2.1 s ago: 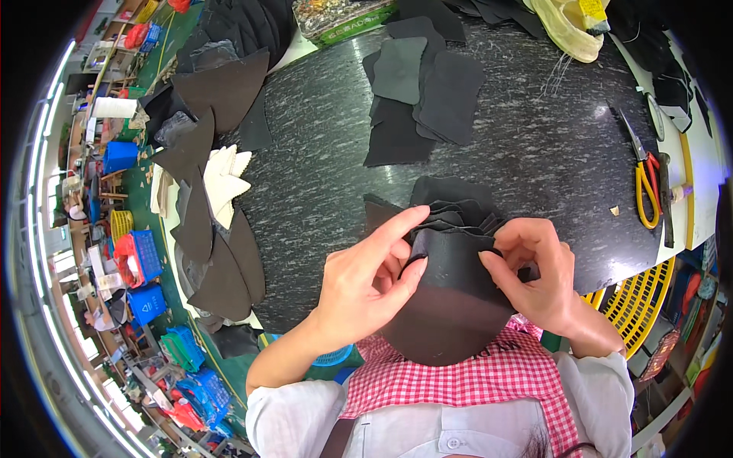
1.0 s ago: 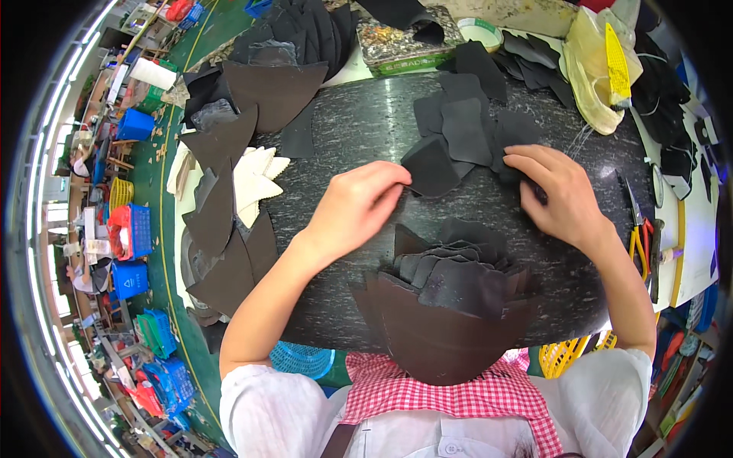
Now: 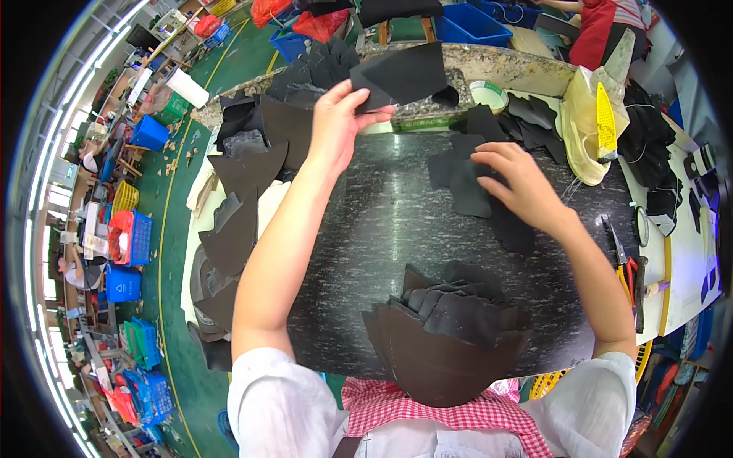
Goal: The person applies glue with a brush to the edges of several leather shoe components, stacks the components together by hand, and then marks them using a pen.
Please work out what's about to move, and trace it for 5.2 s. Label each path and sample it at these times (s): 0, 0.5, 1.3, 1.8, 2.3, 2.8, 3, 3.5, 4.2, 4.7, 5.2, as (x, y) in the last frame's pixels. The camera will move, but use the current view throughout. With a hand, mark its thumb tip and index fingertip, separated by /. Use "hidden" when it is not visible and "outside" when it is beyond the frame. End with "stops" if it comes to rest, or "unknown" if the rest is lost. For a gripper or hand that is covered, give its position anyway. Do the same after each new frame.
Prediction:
small black leather piece: (384, 82) (412, 90) stops
small black leather tongue piece: (498, 195) (490, 196) (544, 253) (457, 373) (459, 324) (461, 315) (461, 315) hidden hidden hidden hidden
small black leather tongue piece: hidden hidden (548, 335) (548, 335) (548, 335) (540, 354) (580, 384) (550, 358) (465, 328) (457, 327) (457, 327)
small black leather tongue piece: hidden hidden (459, 229) (459, 229) (459, 229) (459, 229) (459, 229) (459, 229) (459, 229) (450, 229) (565, 251)
brown leather vamp: (238, 298) (238, 298) (360, 336) (442, 351) (442, 376) (445, 365) (445, 365) hidden hidden hidden hidden
brown leather vamp: hidden hidden (253, 296) (253, 296) (253, 296) (253, 296) (238, 297) (452, 373) (456, 378) (445, 378) (445, 378)
brown leather vamp: (282, 277) (282, 277) (282, 277) (282, 277) (282, 277) (282, 277) (282, 277) (282, 277) (282, 277) (261, 282) (261, 288)
left hand: (369, 95)/(375, 85) (470, 228)/(477, 176) (243, 317)/(233, 287) (436, 366)/(445, 316) (434, 321)/(447, 275) (288, 302)/(250, 272) (252, 331)/(235, 314) (433, 419)/(449, 394) (434, 334)/(446, 292) (292, 309)/(276, 288) (252, 324)/(245, 297)
right hand: (482, 182)/(475, 156) (528, 179)/(525, 165) (567, 227)/(550, 223) (483, 363)/(483, 352) (487, 328)/(490, 319) (538, 383)/(543, 363) (578, 374)/(579, 363) (556, 335)/(554, 319) (483, 327)/(493, 301) (475, 245)/(466, 230) (563, 259)/(558, 238)

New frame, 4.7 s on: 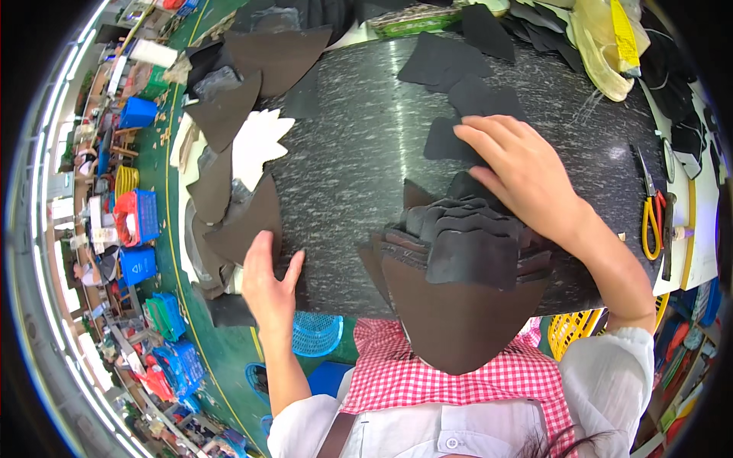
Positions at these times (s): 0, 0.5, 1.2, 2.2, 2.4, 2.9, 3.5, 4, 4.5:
small black leather tongue piece: (456, 140) (596, 168) (492, 270) (493, 252) (493, 252) hidden hidden hidden hidden
small black leather tongue piece: (502, 105) (502, 105) (502, 105) (546, 125) (589, 130) (608, 203) (468, 246) (467, 243) (470, 236)
small black leather tongue piece: hidden hidden hidden (488, 114) (488, 114) (488, 114) (488, 114) (488, 114) (522, 101)
brown leather vamp: (249, 226) (249, 231) (479, 328) (480, 307) (480, 307) hidden hidden hidden hidden
brown leather vamp: (213, 190) (213, 190) (213, 190) (223, 198) (226, 195) (485, 301) (467, 313) (464, 312) (462, 303)
brown leather vamp: (225, 112) (225, 112) (225, 112) (225, 112) (225, 112) (225, 112) (225, 112) (225, 112) (268, 118)
left hand: (287, 250)/(266, 229) (245, 273)/(231, 245) (459, 279)/(474, 222) (253, 220)/(236, 203) (239, 225)/(224, 201) (427, 366)/(454, 329) (430, 248)/(430, 183) (409, 224)/(398, 164) (264, 167)/(252, 147)
right hand: (486, 158)/(474, 139) (594, 177)/(587, 151) (521, 281)/(523, 261) (581, 149)/(576, 131) (619, 155)/(615, 130) (637, 212)/(629, 197) (502, 247)/(504, 231) (508, 232)/(509, 215) (546, 121)/(543, 110)

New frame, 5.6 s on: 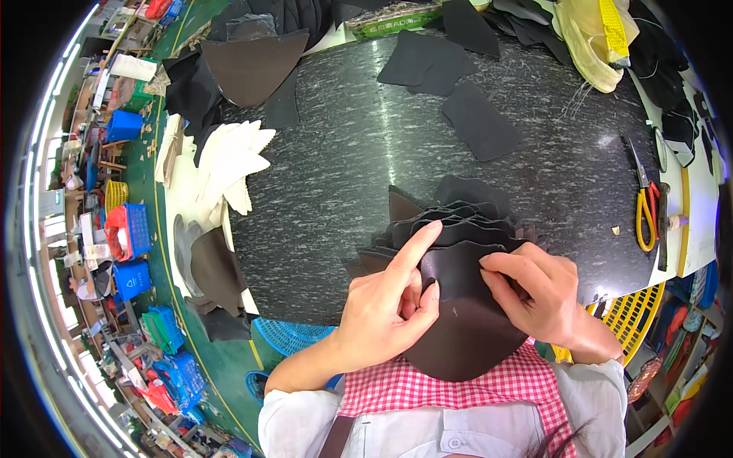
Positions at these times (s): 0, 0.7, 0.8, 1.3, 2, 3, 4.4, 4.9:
worn metal tin lid: (389, 10) (389, 10) (389, 10) (389, 10) (389, 10) (389, 10) outside (388, 1)
small black leather tongue piece: (481, 121) (483, 127) (558, 99) (538, 200) (573, 219) (474, 273) (469, 214) (469, 214)
brown leather vamp: (254, 69) (259, 64) (264, 59) (269, 53) (133, 76) (443, 332) (443, 306) (443, 306)
left hand: (428, 291)/(431, 216) (290, 73)/(258, 49) (277, 68)/(265, 51) (286, 68)/(253, 26) (105, 117)/(91, 98) (435, 254)/(447, 201) (381, 28)/outside (390, 26)/outside
right hand: (488, 270)/(489, 261) (536, 144)/(528, 133) (583, 117)/(573, 105) (562, 212)/(564, 190) (603, 220)/(593, 207) (494, 275)/(497, 266) (472, 27)/outside (426, 26)/outside

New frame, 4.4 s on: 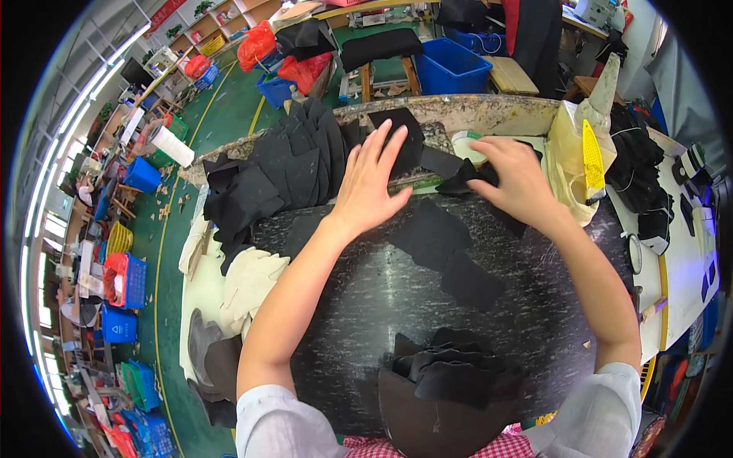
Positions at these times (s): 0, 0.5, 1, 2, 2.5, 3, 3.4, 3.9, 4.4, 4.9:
worn metal tin lid: (407, 149) (405, 155) (403, 117) (384, 112) (385, 113) (392, 117) (415, 135) (404, 155) (414, 154) (426, 150)
orange-handled pliers: hidden hidden (420, 156) (416, 186) (411, 170) (411, 154) hidden hidden hidden hidden
stack of brown and black shoe uppers: (447, 392) (447, 392) (447, 392) (447, 392) (447, 392) (447, 392) (447, 392) (447, 392) (428, 376) (444, 370)
brown leather vamp: (441, 424) (441, 424) (441, 424) (441, 424) (441, 424) (441, 424) (441, 424) (441, 424) (389, 390) (440, 383)
left hand: (396, 182)/(399, 130) (404, 179)/(411, 144) (384, 124)/(387, 119) (367, 134)/(371, 113) (368, 133)/(372, 114) (373, 140)/(376, 119) (384, 164)/(392, 134) (379, 188)/(393, 152) (384, 186)/(403, 149) (363, 372)/(350, 319)
right hand: (472, 185)/(471, 143) (434, 179)/(439, 121) (450, 186)/(446, 144) (456, 190)/(460, 182) (422, 166)/(419, 157) (417, 165)/(417, 151) (419, 173)/(424, 160) (447, 202)/(447, 176) (492, 405)/(502, 367) (514, 391)/(535, 338)

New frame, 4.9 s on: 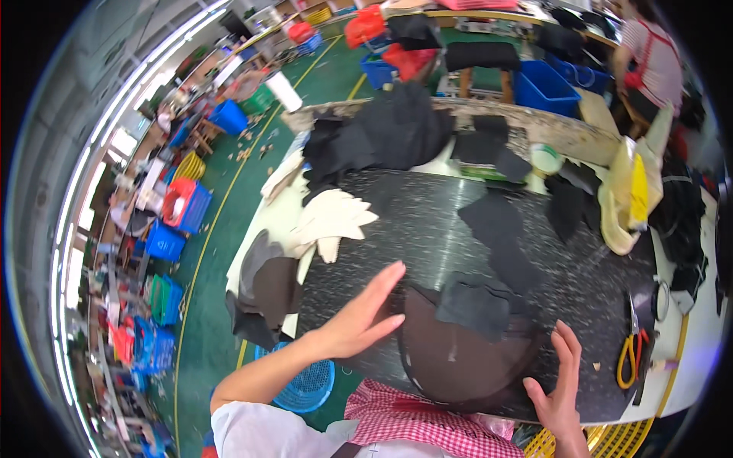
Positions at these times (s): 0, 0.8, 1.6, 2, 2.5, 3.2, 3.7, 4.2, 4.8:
stack of large black leather pieces: (395, 128) (403, 130) (348, 124) (378, 135) (380, 132) (372, 133) stops
stack of brown and black shoe uppers: (470, 341) (490, 338) (490, 338) (490, 338) (490, 338) (467, 324) stops
small black leather tongue piece: (473, 307) (473, 307) (473, 307) (473, 307) (473, 307) (489, 288) stops
brown leather vamp: (460, 357) (471, 341) (471, 341) (471, 341) (471, 341) (453, 329) stops
left hand: (402, 315)/(407, 265) (392, 162)/(381, 102) (343, 159)/(307, 104) (369, 158)/(352, 108) (366, 157)/(357, 113) (389, 317)/(406, 279) (376, 270)/(386, 252) (369, 280)/(379, 273) (390, 271)/(398, 255)
right hand: (523, 382)/(555, 333) (399, 120)/(409, 122) (336, 115)/(354, 109) (449, 173)/(447, 135) (429, 182)/(440, 178) (527, 333)/(542, 303) (618, 111)/(623, 102) (685, 134)/(685, 115) (595, 278)/(606, 226)

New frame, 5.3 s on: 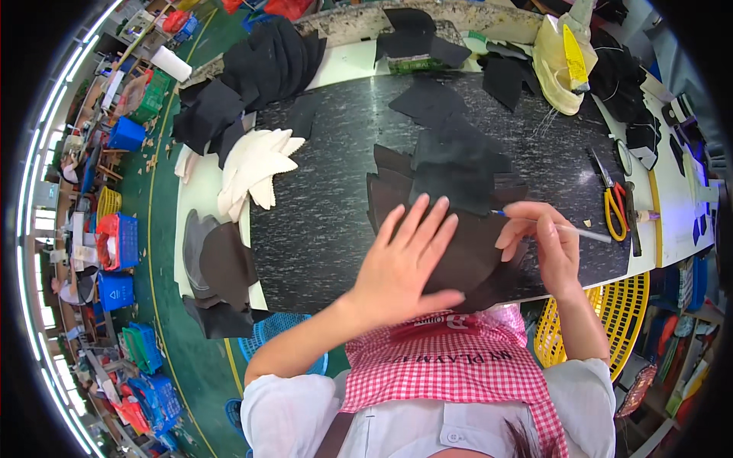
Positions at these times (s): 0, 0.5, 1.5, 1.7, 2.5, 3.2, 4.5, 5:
pen with blue tip: (552, 226) (509, 222) (512, 239) (511, 233) (525, 253) (532, 242) (543, 235) (500, 226)
small black leather tongue piece: hidden hidden hidden hidden hidden (478, 224) (256, 89) (292, 115)
small black leather tongue piece: hidden hidden hidden hidden (460, 223) (301, 101) hidden hidden
small black leather tongue piece: (452, 189) (314, 111) (314, 111) (314, 111) hidden hidden hidden hidden
brown leather vamp: hidden hidden hidden hidden hidden (457, 275) (300, 128) (314, 145)
brown leather vamp: hidden hidden hidden hidden (453, 291) (340, 155) (355, 109) (355, 109)
brown leather vamp: hidden hidden (456, 264) (456, 269) (329, 127) hidden hidden hidden
brown leather vamp: (447, 250) (449, 264) (331, 143) stops
left hand: (455, 293)/(451, 218) (454, 307)/(458, 240) (440, 318)/(460, 267) (436, 310)/(458, 268) (433, 327)/(467, 298) (372, 257)/(380, 202) (292, 205)/(291, 160) (420, 332)/(453, 279)
right hand: (524, 225)/(505, 214) (476, 214)/(472, 211) (476, 232)/(473, 224) (476, 224)/(475, 218) (490, 240)/(481, 236) (527, 235)/(514, 239) (521, 224)/(501, 230) (461, 217)/(458, 214)

